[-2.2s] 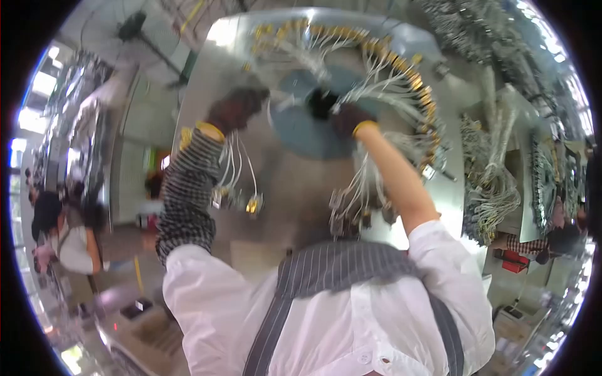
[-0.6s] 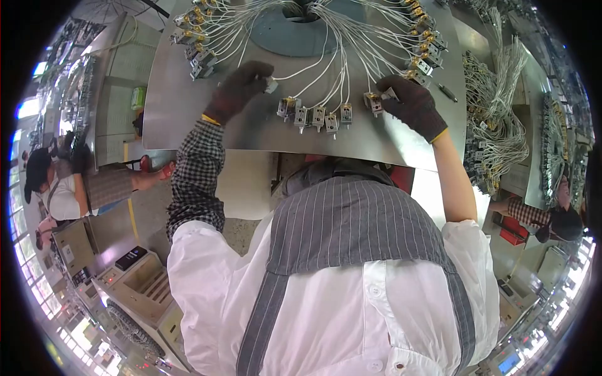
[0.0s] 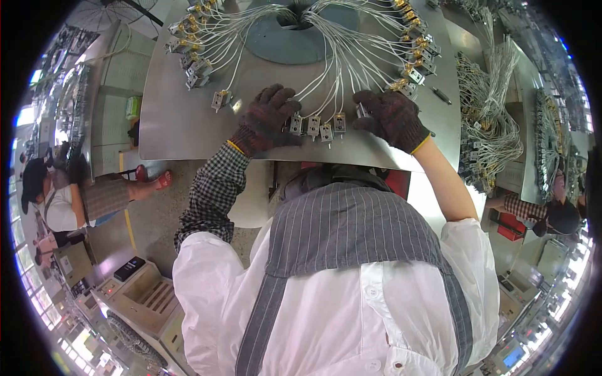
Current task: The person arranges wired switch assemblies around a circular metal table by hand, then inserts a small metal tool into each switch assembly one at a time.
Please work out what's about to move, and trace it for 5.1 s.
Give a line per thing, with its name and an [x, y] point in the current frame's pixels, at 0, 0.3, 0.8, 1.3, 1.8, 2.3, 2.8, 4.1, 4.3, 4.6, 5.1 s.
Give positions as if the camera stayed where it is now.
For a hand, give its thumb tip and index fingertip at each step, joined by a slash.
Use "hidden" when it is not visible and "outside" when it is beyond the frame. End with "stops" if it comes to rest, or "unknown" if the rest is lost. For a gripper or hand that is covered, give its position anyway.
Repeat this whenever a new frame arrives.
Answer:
bunch of wired switch assemblies: [329, 47] [326, 48] [313, 47] [320, 52] [322, 52] [318, 48] [313, 54] [323, 55] [318, 57] [326, 58] [316, 46]
left hand: [296, 141]/[297, 105] [293, 141]/[294, 106] [308, 144]/[308, 112] [296, 147]/[298, 112] [371, 136]/[357, 115] [341, 151]/[332, 114] [335, 143]/[324, 109] [363, 151]/[351, 118] [368, 144]/[348, 114] [358, 149]/[340, 123] [394, 136]/[385, 120]
right hand: [358, 124]/[359, 95] [356, 133]/[353, 100] [334, 130]/[321, 107] [316, 141]/[316, 111] [381, 108]/[392, 89] [369, 121]/[366, 95] [342, 132]/[333, 104] [400, 110]/[405, 84] [377, 143]/[363, 111] [365, 148]/[355, 120] [334, 6]/[337, 5]

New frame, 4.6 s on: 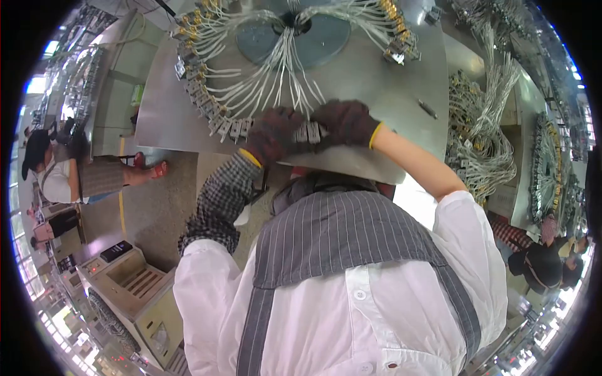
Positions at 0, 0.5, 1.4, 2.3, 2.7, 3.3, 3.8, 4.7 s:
bunch of wired switch assemblies: [285, 56] [283, 47] [291, 52] [282, 47] [284, 49] [296, 48] [309, 50] [329, 53]
left hand: [312, 149]/[297, 121] [353, 137]/[344, 121] [272, 101]/[268, 86] [316, 135]/[318, 118] [303, 139]/[302, 115] [384, 116]/[371, 94] [383, 118]/[371, 96] [366, 125]/[347, 106]
right hand: [319, 148]/[314, 119] [312, 11]/[316, 9] [291, 145]/[297, 103] [333, 132]/[326, 112] [329, 135]/[326, 98] [394, 93]/[400, 77] [383, 106]/[383, 83] [380, 120]/[374, 100]

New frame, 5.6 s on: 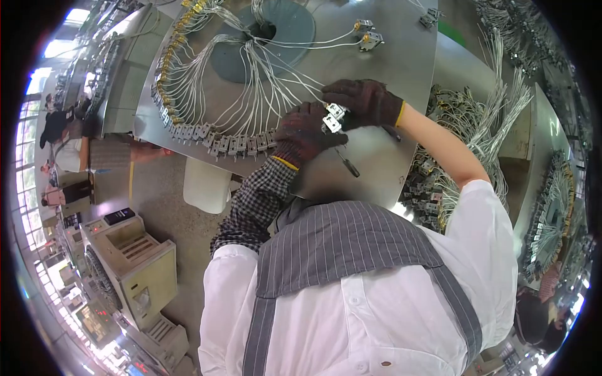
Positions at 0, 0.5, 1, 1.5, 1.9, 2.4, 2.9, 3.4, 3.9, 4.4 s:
bunch of wired switch assemblies: [252, 64] [259, 54] [261, 56] [267, 70] [251, 56] [248, 56] [269, 72] [281, 67] stops
left hand: [342, 138]/[318, 108] [349, 124]/[324, 92] [363, 113]/[352, 101] [335, 144]/[330, 115] [350, 128]/[339, 120] [302, 146]/[302, 133] [272, 153]/[261, 123] [345, 125]/[331, 109] [344, 135]/[328, 104] [303, 146]/[290, 121]
right hand: [346, 129]/[325, 100] [343, 103]/[331, 87] [374, 90]/[356, 69] [348, 150]/[329, 125] [279, 14]/[278, 8] [284, 24]/[285, 23] [278, 56]/[283, 35] [372, 102]/[368, 81] [348, 141]/[335, 103] [328, 139]/[318, 112]

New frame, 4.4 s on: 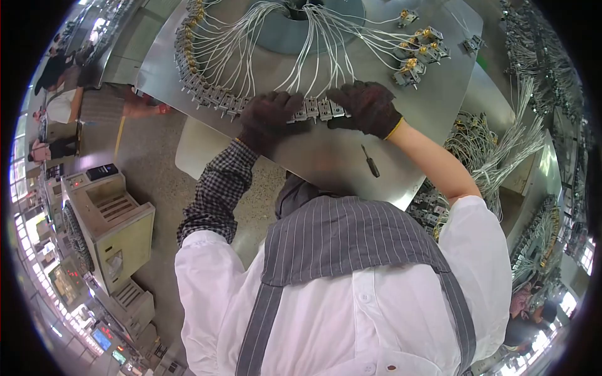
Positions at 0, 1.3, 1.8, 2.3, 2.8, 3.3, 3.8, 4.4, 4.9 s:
bunch of wired switch assemblies: [301, 39] [324, 43] [317, 43] [318, 39] [319, 41] [329, 36] [323, 28] [330, 43] [326, 21]
left hand: [306, 128]/[298, 98] [343, 141]/[334, 110] [399, 129]/[383, 90] [394, 126]/[382, 96] [359, 135]/[347, 100] [374, 130]/[367, 88] [400, 117]/[393, 101] [356, 136]/[354, 104] [400, 111]/[391, 107]
right hand: [335, 126]/[330, 95] [404, 108]/[416, 84] [396, 92]/[387, 77] [400, 102]/[389, 86] [375, 133]/[357, 98] [380, 126]/[368, 89] [415, 60]/[409, 37] [364, 130]/[367, 106] outside

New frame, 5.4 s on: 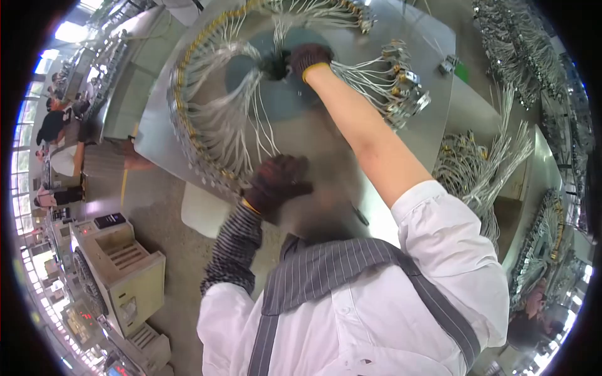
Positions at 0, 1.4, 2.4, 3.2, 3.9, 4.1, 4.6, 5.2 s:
bunch of wired switch assemblies: [259, 89] [284, 98] [279, 94] [284, 87] [280, 87] [281, 84] [286, 81] [312, 103]
left hand: [307, 191]/[304, 161] [297, 171]/[308, 148] [318, 180]/[304, 147] [361, 168]/[348, 148] [367, 164]/[350, 133] [384, 162]/[362, 142] [371, 170]/[352, 143] [345, 190]/[342, 160]
right hand: [295, 58]/[300, 56] [315, 191]/[316, 153] [327, 176]/[321, 149] [397, 119]/[405, 94] [357, 138]/[360, 131] [369, 134]/[367, 118] [371, 108]/[373, 88] [382, 157]/[392, 141]

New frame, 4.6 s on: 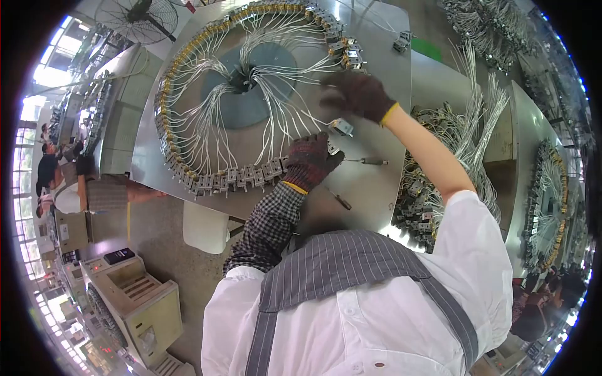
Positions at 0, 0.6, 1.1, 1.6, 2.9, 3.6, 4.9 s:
bunch of wired switch assemblies: [249, 94] [280, 110] [284, 125] [284, 129] [291, 121] [289, 120] [288, 135]
small screwdriver with thin dark handle: [340, 199] [340, 199] [340, 199] [340, 199] [340, 199] [340, 199] [360, 205]
left hand: [341, 158]/[321, 137] [322, 181]/[314, 154] [336, 177]/[317, 157] [333, 183]/[315, 160] [365, 139]/[339, 128] [347, 131]/[335, 126] [369, 210]/[362, 193]
right hand: [328, 101]/[327, 83] [350, 144]/[357, 128] [353, 163]/[350, 136] [337, 177]/[320, 157] [372, 131]/[369, 118] [366, 142]/[364, 124] [360, 143]/[348, 123]

